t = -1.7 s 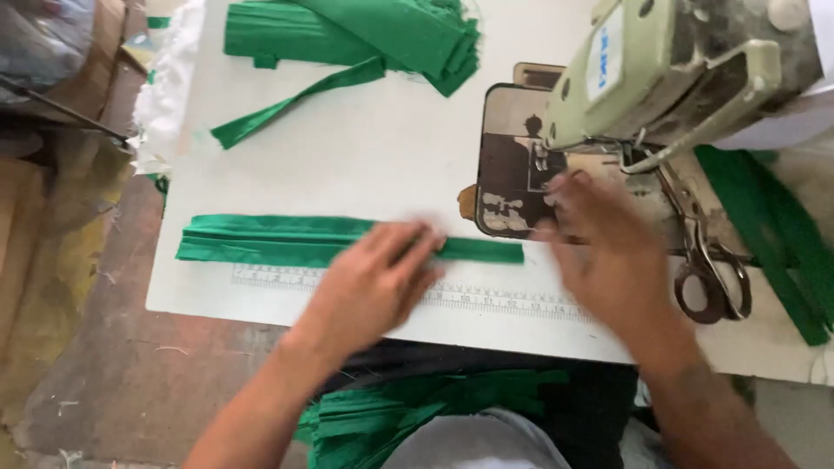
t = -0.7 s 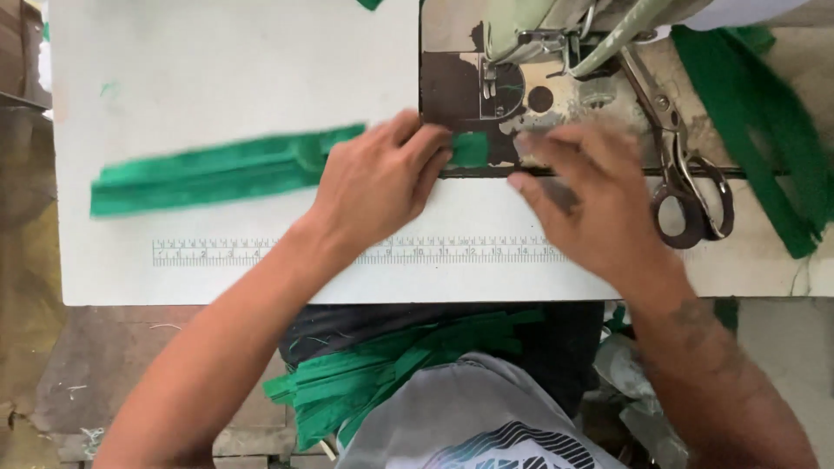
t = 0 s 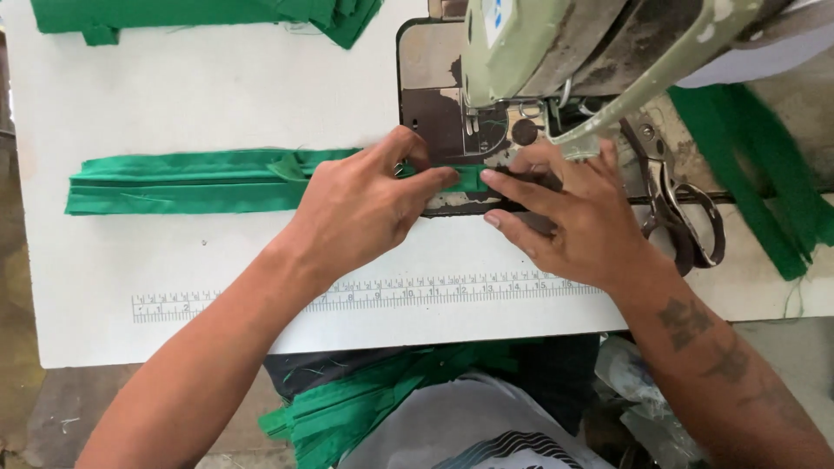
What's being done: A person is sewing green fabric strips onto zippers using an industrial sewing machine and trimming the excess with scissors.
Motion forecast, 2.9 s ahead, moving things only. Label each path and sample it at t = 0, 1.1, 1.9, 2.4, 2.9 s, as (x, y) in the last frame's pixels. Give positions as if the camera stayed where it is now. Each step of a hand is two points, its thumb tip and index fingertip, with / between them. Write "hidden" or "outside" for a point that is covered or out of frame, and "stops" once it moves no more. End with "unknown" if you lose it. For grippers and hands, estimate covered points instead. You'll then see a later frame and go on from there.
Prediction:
green fabric zipper panel: (261, 182) (270, 183) (267, 181) (266, 177) (265, 165)
narrow green fabric strip: (326, 162) (309, 178) (302, 173) (293, 168) (288, 147)
left hand: (425, 181)/(447, 176) (442, 190)/(459, 171) (436, 201)/(455, 185) (433, 185)/(458, 165) (427, 162)/(453, 143)
right hand: (492, 216)/(485, 174) (496, 217)/(500, 174) (475, 226)/(482, 176) (468, 226)/(469, 168) (577, 78)/(518, 104)

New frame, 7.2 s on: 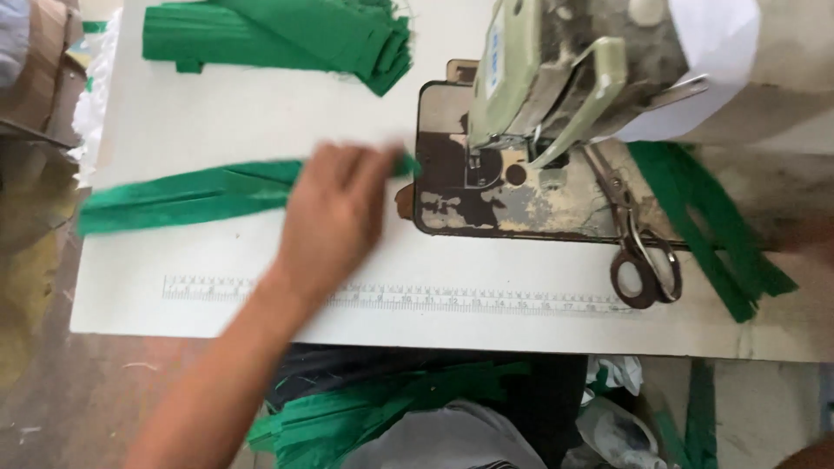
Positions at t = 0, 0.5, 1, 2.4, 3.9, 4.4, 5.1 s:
green fabric zipper panel: (248, 186) (263, 243) (260, 240) (294, 234) (296, 292) (291, 284) (294, 284)
narrow green fabric strip: hidden (324, 267) (325, 266) (544, 273) (545, 269) (480, 221) (415, 218)
large metal scissors: (625, 228) (621, 275) (596, 324) (665, 240) stops
left hand: (378, 170)/(394, 153) (406, 298)/(412, 300) (411, 314)/(404, 307) (443, 305)/(449, 269) (459, 336)/(473, 280) (460, 342)/(467, 284) (453, 340)/(469, 283)

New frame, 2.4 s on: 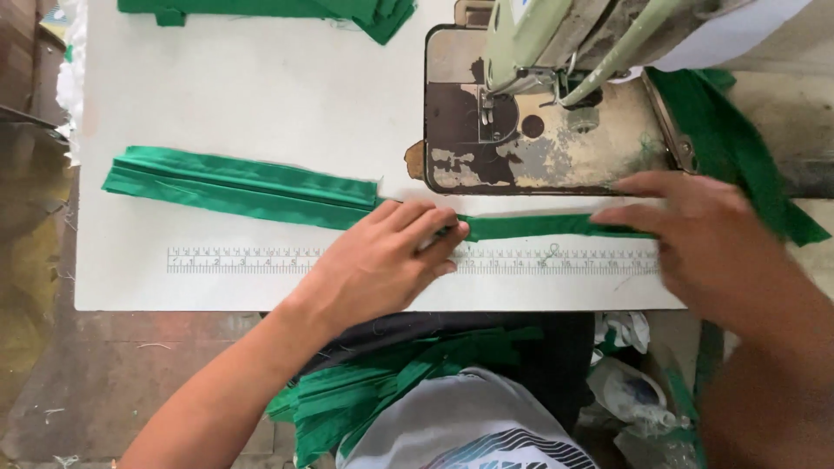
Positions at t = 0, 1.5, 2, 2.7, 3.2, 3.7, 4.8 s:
green fabric zipper panel: (293, 195) (301, 257) (294, 249) (298, 249) (300, 242) (302, 247) (383, 317)
narrow green fabric strip: (560, 225) (562, 220) (492, 172) (422, 173) (422, 187) (456, 233) (497, 214)
left hand: (455, 263)/(460, 225) (474, 294)/(486, 237) (475, 300)/(479, 241) (468, 298)/(482, 239) (463, 280)/(467, 244) (433, 225)/(436, 213) (477, 251)/(482, 235)
right hand: (671, 252)/(594, 216) (568, 227)/(557, 215) (499, 269)/(521, 227) (490, 260)/(487, 230) (483, 272)/(482, 236) (482, 278)/(484, 236) (577, 234)/(585, 187)

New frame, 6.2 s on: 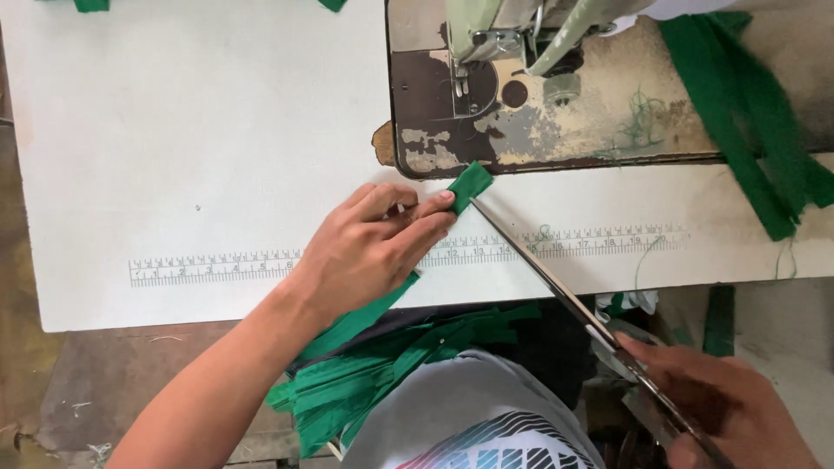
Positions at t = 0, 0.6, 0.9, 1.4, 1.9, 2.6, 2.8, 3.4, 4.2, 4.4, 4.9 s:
green fabric zipper panel: (369, 313) (364, 312) (362, 313) (366, 312) (401, 362) (451, 307) (452, 311) (451, 319) (461, 308) (457, 307) (463, 279)
narrow green fabric strip: (467, 186) (460, 183) (459, 179) (469, 166) (477, 164) (285, 126) stops
large metal scissors: (606, 339) (596, 317) (586, 302) (593, 302) (668, 111) (673, 126) stops
left hand: (447, 232)/(452, 213) (441, 231)/(446, 211) (437, 230)/(442, 212) (433, 229)/(442, 211) (453, 229)/(462, 213) (471, 242)/(467, 181) (463, 257)/(458, 197) (465, 265)/(452, 197) (465, 247)/(459, 182) (467, 249)/(456, 183) (460, 187)/(441, 137)
right hand: (641, 421)/(621, 348) (640, 397)/(608, 322) (626, 388)/(599, 302) (622, 372)/(602, 298) (663, 179)/(676, 119) (477, 237)/(441, 182) (480, 159)/(468, 127) (506, 101)/(536, 83) (461, 138)/(462, 136) (465, 169)/(464, 166) (468, 167)/(455, 124)

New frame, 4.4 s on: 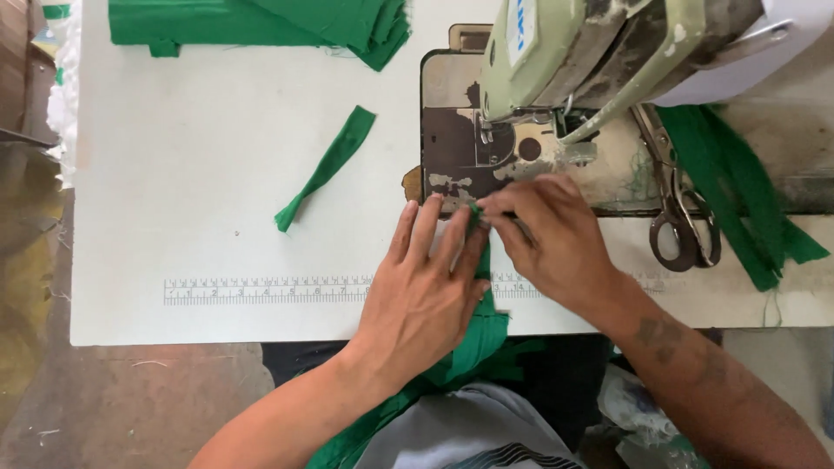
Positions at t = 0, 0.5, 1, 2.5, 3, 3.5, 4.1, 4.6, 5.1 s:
green fabric zipper panel: (480, 336) (485, 311) (484, 308) (485, 305) (485, 305) (439, 313) (318, 194) (317, 166) (315, 163)
left hand: (488, 283)/(481, 224) (486, 227)/(470, 184) (468, 201)/(470, 176) (464, 168)/(475, 157) (486, 205)/(472, 175) (472, 220)/(461, 186) (451, 244)/(467, 211) (475, 242)/(480, 186) (475, 246)/(481, 184)
right hand: (490, 212)/(489, 209) (491, 210)/(482, 173) (504, 183)/(498, 160) (493, 174)/(494, 164) (512, 188)/(493, 179) (494, 226)/(489, 179) (488, 267)/(495, 205) (490, 243)/(489, 180) (487, 198)/(489, 176)

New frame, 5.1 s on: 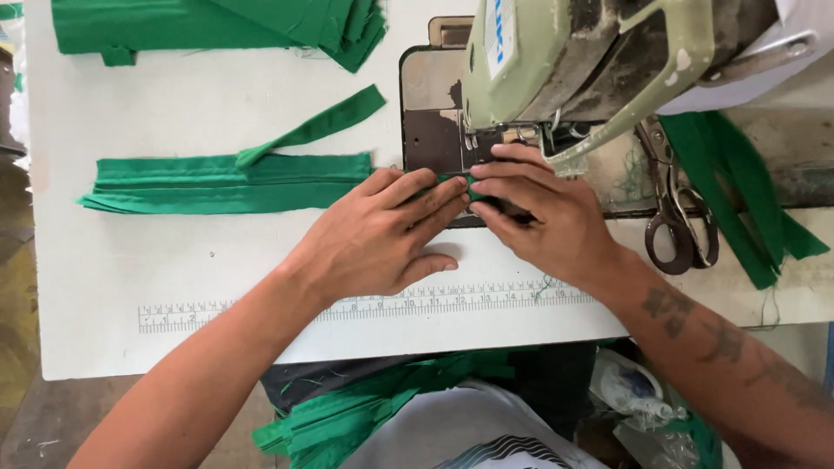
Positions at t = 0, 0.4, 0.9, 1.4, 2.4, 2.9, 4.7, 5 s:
green fabric zipper panel: (287, 182) (282, 183) (282, 182) (282, 183) (284, 183) (281, 184) (273, 164) (278, 160)
left hand: (462, 263)/(467, 197) (460, 262)/(459, 200) (461, 262)/(463, 198) (460, 261)/(467, 194) (474, 270)/(463, 191) (470, 266)/(467, 193) (468, 228)/(458, 160) (468, 220)/(461, 153)
right hand: (473, 210)/(475, 188) (472, 201)/(476, 187) (501, 199)/(486, 176) (490, 205)/(476, 192) (482, 227)/(479, 188) (480, 232)/(475, 197) (584, 147)/(603, 130) (816, 210)/outside

